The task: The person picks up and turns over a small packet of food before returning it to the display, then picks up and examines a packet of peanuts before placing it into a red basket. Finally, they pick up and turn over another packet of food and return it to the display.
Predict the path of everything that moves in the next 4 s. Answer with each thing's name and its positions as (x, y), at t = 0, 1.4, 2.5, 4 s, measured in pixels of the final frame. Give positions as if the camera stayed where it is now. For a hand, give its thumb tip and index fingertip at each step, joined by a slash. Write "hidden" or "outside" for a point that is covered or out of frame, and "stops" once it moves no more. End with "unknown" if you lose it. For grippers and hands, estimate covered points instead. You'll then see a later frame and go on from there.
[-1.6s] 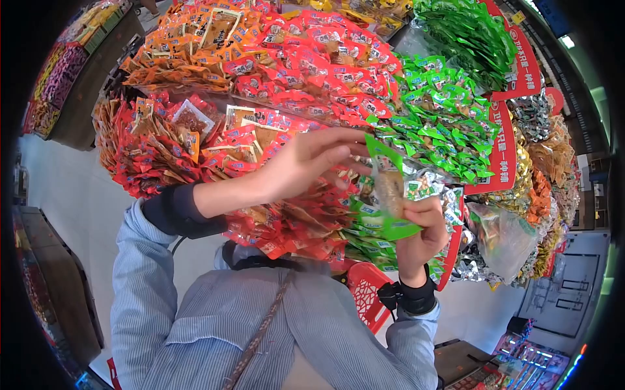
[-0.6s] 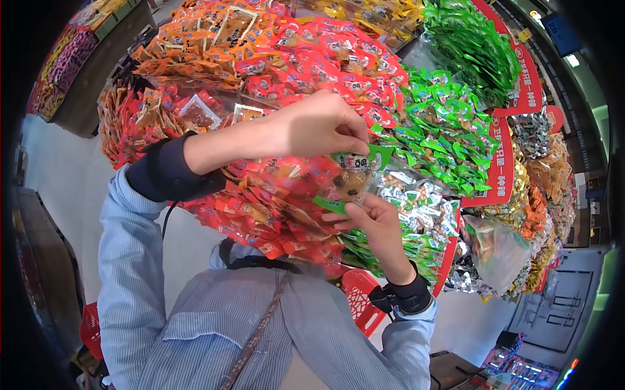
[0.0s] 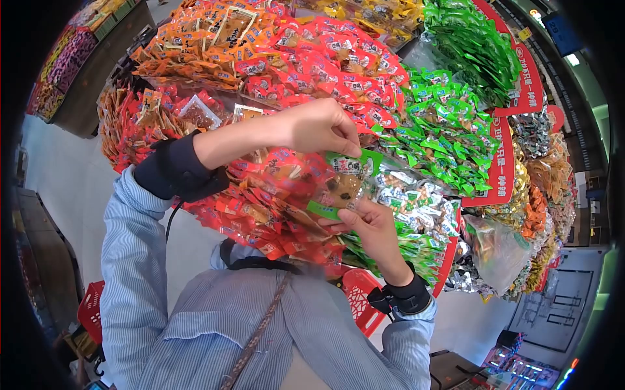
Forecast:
green-edged clear snack packet: (344, 185) (342, 189) (359, 194) (472, 114)
left hand: (356, 156)/(353, 154) (356, 161)/(351, 159) (356, 199)/(363, 187) (441, 122)/(449, 115)
right hand: (342, 210)/(330, 204) (339, 214)/(327, 209) (361, 223)/(360, 211) (488, 118)/(494, 117)

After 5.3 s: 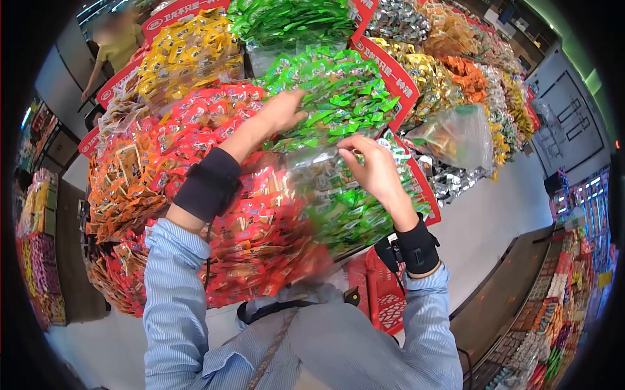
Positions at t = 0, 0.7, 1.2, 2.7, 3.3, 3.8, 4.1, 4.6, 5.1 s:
clear peanut packet with white and green label: hidden hidden hidden (355, 143) (318, 180) (319, 190) (320, 192) (322, 193) (325, 199)
left hand: (304, 113)/(304, 93) (308, 108)/(306, 93) (295, 117)/(297, 100) (273, 210)/(276, 194) (296, 196)/(299, 183) (309, 202)/(309, 194) (310, 200)/(309, 193) (309, 202)/(311, 192) (311, 209)/(314, 198)
right hand: (344, 153)/(345, 148) (339, 224)/(338, 216) (361, 200)/(360, 193) (361, 136)/(365, 133) (319, 168)/(317, 173) (318, 174)/(320, 181) (319, 171)/(321, 178) (321, 170)/(324, 178) (330, 176)/(332, 186)

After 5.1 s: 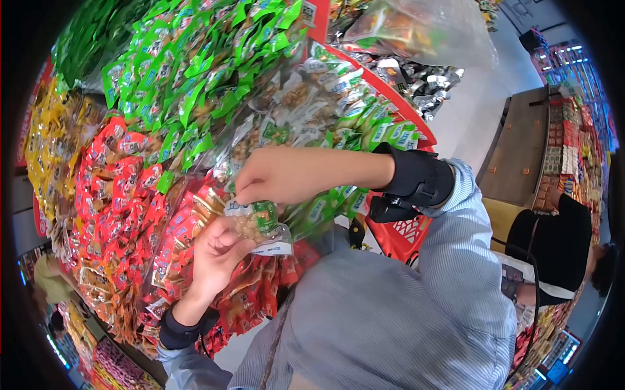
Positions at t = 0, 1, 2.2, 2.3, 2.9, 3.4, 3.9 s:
clear peanut packet with white and green label: (258, 226) (270, 244) (242, 239) (241, 239) (244, 240) (251, 256) (256, 189)
clear peanut packet with white and green label: hidden hidden (340, 117) (340, 127) (338, 139) (356, 57) (338, 86)
left hand: (250, 243)/(246, 226) (268, 250)/(268, 229) (240, 242)/(237, 223) (241, 243)/(238, 223) (242, 245)/(240, 224) (248, 262)/(245, 239) (251, 195)/(244, 168)
right hand: (242, 202)/(256, 203) (310, 190)/(302, 171) (359, 104)/(355, 102) (359, 112)/(354, 110) (353, 120)/(346, 116) (380, 58)/(375, 42) (364, 85)/(362, 69)

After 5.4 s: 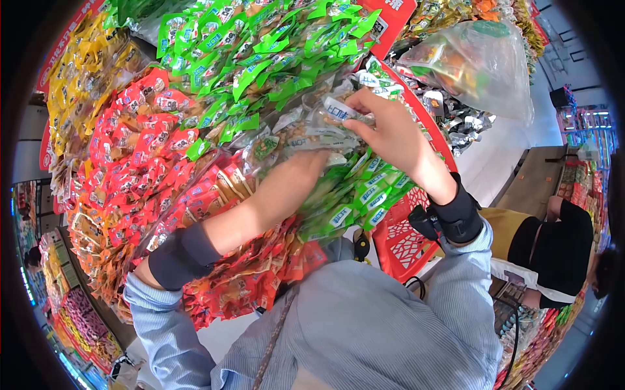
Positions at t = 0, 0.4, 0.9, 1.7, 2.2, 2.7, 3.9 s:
clear peanut packet with white and green label: (327, 125) (313, 135) (309, 135) hidden hidden hidden hidden
left hand: (314, 177)/(325, 152) (315, 182)/(324, 163) (310, 184)/(326, 161) (309, 160)/(304, 158) (207, 199)/(205, 188) (256, 171)/(248, 161) (182, 316)/(174, 310)
right hand: (350, 123)/(351, 107) (334, 127)/(332, 113) (333, 129)/(328, 117) (322, 138)/(307, 130) (341, 146)/(340, 131) (328, 231)/(324, 221) (272, 287)/(267, 281)

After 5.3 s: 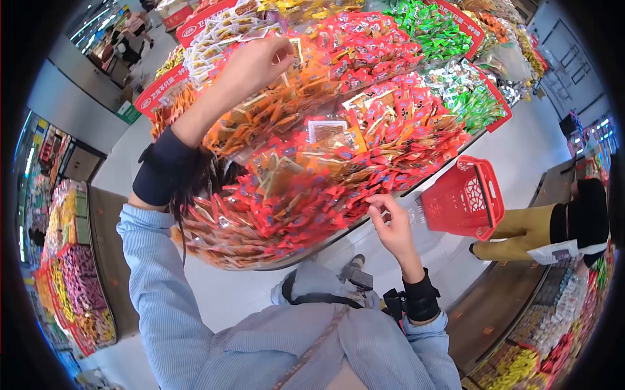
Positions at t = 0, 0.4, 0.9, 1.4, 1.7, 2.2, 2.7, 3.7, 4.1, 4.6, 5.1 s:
orange gold-edged dried tofu packet: (287, 60) (290, 53) (297, 54) (270, 38) (255, 152) (285, 186) (293, 205) (287, 208) (282, 206) (281, 202) (362, 131)
left hand: (292, 62)/(287, 53) (290, 49)/(288, 31) (291, 58)/(290, 42) (260, 40)/(260, 29) (238, 149)/(247, 135) (272, 198)/(282, 181) (270, 217)/(284, 212) unknown
right hand: (371, 209)/(369, 202) (319, 219)/(318, 211) (316, 229)/(316, 220) (278, 223)/(277, 216) (265, 217)/(265, 206) (295, 194)/(301, 181) (314, 190)/(309, 190) (308, 190)/(302, 193) (300, 189)/(296, 193) (282, 190)/(283, 187) (379, 123)/(378, 119)

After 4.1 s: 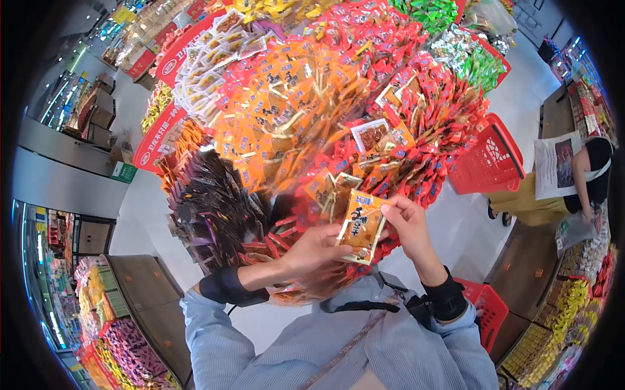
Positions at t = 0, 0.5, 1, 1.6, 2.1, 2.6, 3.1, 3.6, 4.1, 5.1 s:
orange gold-edged dried tofu packet: (362, 227) (357, 222) (425, 126) (417, 99) (393, 59) (362, 38) (346, 38) (336, 48) (338, 58) (383, 87)
left hand: (352, 249)/(362, 235) (342, 241)/(344, 231) (351, 177)/(352, 160) (311, 98)/(307, 83) (305, 89)/(297, 74) (288, 72)/(285, 63) (334, 53)/(332, 47) (327, 65)/(324, 61) (327, 82)/(322, 75) (363, 118)/(376, 102)
right hand: (384, 207)/(380, 211) (368, 214)/(366, 210) (442, 119)/(437, 114) (435, 93)/(433, 92) (410, 50)/(405, 49) (376, 27)/(371, 27) (358, 22)/(351, 23) (351, 24)/(346, 31) (353, 30)/(346, 39) (391, 72)/(378, 64)

